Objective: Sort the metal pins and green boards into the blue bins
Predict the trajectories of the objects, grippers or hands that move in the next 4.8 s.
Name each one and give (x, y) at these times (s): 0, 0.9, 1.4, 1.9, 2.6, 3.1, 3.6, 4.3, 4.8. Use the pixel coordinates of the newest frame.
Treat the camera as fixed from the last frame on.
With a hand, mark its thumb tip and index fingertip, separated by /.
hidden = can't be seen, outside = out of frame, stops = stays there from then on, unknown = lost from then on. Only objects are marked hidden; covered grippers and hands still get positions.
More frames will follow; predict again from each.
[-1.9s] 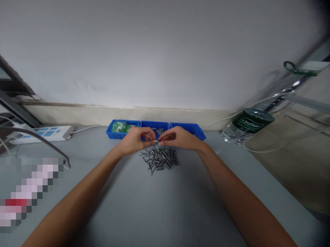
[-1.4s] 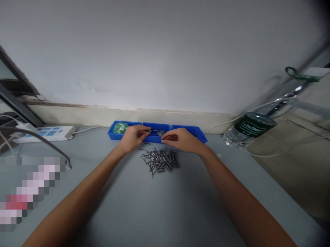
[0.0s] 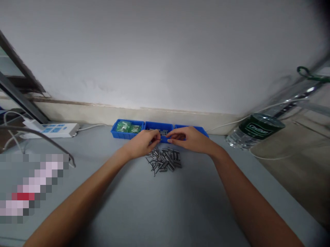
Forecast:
thin metal pin: (160, 139) (172, 133) hidden hidden hidden hidden hidden hidden hidden
thin metal pin: hidden hidden hidden (157, 138) (182, 132) hidden hidden hidden hidden
thick metal pin: hidden hidden hidden hidden hidden hidden hidden (164, 142) (154, 131)
left hand: (158, 141)/(160, 142) (150, 147)/(153, 148) unknown
right hand: (168, 141)/(165, 139) (172, 132)/(172, 135) (181, 131)/(172, 131) (169, 138)/(162, 137) (183, 134)/(181, 133) (179, 150)/(174, 149) (178, 151)/(173, 150) (169, 147)/(167, 141) (169, 147)/(168, 145)

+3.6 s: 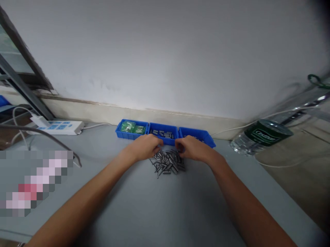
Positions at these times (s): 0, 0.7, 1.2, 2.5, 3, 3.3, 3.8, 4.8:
thick metal pin: hidden (170, 144) (158, 132) hidden hidden hidden hidden hidden
thick metal pin: hidden hidden hidden (171, 143) (161, 132) hidden hidden hidden
thick metal pin: hidden hidden hidden hidden (183, 160) (183, 158) (177, 148) (165, 138)
left hand: (158, 148)/(161, 150) (171, 146)/(168, 138) (159, 134)/(159, 132) (169, 147)/(168, 141) (160, 135)/(162, 130) (163, 137)/(166, 135) (170, 150)/(168, 147) (166, 141)/(165, 138)
right hand: (182, 153)/(177, 152) (176, 148)/(173, 143) (174, 149)/(172, 146) (173, 149)/(173, 143) (185, 159)/(181, 154) (187, 161)/(181, 156) (180, 151)/(177, 148) (180, 157)/(178, 153)

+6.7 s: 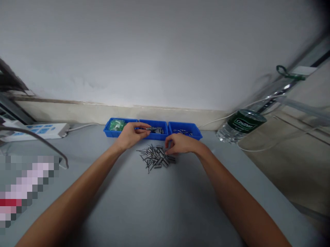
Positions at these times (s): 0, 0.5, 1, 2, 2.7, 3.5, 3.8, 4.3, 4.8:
thick metal pin: hidden (166, 148) (158, 143) hidden hidden hidden hidden hidden hidden
thick metal pin: hidden hidden hidden (168, 151) (160, 140) (152, 130) hidden hidden hidden
thick metal pin: (172, 161) (172, 161) (172, 161) (172, 161) (172, 161) (172, 158) (165, 145) (159, 137) (151, 130)
left hand: (150, 133)/(151, 128) (156, 141)/(156, 139) (158, 145)/(156, 140) (154, 138)/(155, 136) (159, 144)/(158, 139) (151, 132)/(153, 131) (155, 139)/(156, 138) (156, 139)/(154, 135) (149, 133)/(152, 129)
right hand: (168, 154)/(167, 150) (165, 149)/(163, 148) (161, 146)/(161, 141) (172, 154)/(166, 152) (163, 147)/(164, 140) (176, 160)/(170, 156) (165, 147)/(161, 145) (159, 142)/(161, 136) (166, 150)/(162, 146)

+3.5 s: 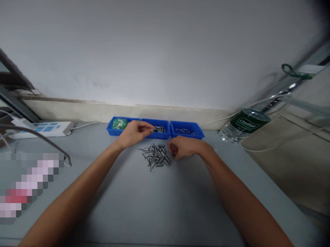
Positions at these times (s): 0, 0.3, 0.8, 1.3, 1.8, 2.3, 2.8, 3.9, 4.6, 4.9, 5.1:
thick metal pin: (174, 156) (167, 144) (161, 135) (153, 129) hidden hidden hidden hidden hidden hidden hidden
thick metal pin: hidden hidden hidden hidden hidden hidden (166, 148) (148, 132) hidden hidden hidden
thick metal pin: hidden hidden hidden hidden hidden hidden hidden hidden (160, 143) (155, 145) (152, 137)
left hand: (153, 130)/(155, 130) (158, 138)/(158, 136) (158, 138)/(156, 134) (151, 132)/(154, 128) (156, 144)/(159, 142) (144, 148)/(149, 149) (145, 147)/(148, 146) (149, 136)/(150, 132) (156, 146)/(156, 141) (156, 146)/(155, 142) (154, 138)/(152, 134)
right hand: (178, 159)/(172, 155) (167, 146)/(163, 144) (161, 141)/(163, 135) (168, 148)/(164, 145) (173, 151)/(168, 152) (169, 151)/(163, 149) (169, 153)/(164, 147) (164, 148)/(158, 146) (161, 143)/(163, 141) (156, 146)/(157, 142) (158, 143)/(159, 140)

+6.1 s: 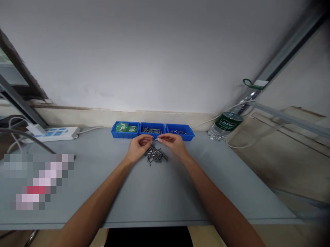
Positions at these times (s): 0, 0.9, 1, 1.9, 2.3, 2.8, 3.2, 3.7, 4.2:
thick metal pin: (156, 139) (149, 131) hidden hidden hidden hidden hidden hidden hidden
thick metal pin: hidden hidden (163, 148) (147, 133) hidden hidden hidden hidden hidden
thick metal pin: hidden hidden hidden (165, 156) (165, 147) (158, 144) (149, 131) hidden hidden
thick metal pin: hidden hidden hidden hidden hidden (165, 159) (165, 157) (165, 155) (159, 145)
left hand: (153, 142)/(153, 138) (149, 137)/(150, 132) (148, 138)/(150, 135) (149, 138)/(148, 132) (150, 140)/(153, 137) (158, 145)/(156, 142) (150, 136)/(149, 130) (150, 140)/(152, 138) (157, 146)/(158, 143)
right hand: (157, 140)/(158, 137) (162, 152)/(160, 146) (163, 150)/(162, 145) (166, 156)/(162, 151) (165, 151)/(162, 148) (158, 147)/(159, 143) (163, 158)/(162, 152) (168, 159)/(163, 153) (162, 148)/(160, 143)

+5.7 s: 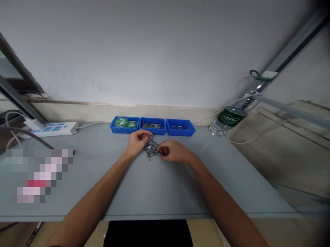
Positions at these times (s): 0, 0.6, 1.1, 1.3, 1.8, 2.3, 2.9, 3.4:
thick metal pin: (159, 152) (159, 139) (151, 133) (148, 126) hidden hidden hidden hidden
thick metal pin: hidden (163, 150) (163, 150) (163, 149) (164, 143) (157, 139) (147, 127) hidden
left hand: (149, 137)/(152, 135) (157, 139)/(156, 136) (152, 135)/(149, 132) (150, 133)/(147, 126) (151, 137)/(152, 135) (158, 141)/(157, 138) (150, 131)/(148, 125) (141, 143)/(143, 143)
right hand: (163, 156)/(158, 155) (160, 142)/(159, 138) (162, 151)/(162, 147) (165, 153)/(161, 148) (164, 146)/(162, 143) (159, 141)/(159, 138) (163, 141)/(161, 139) (163, 142)/(161, 141)

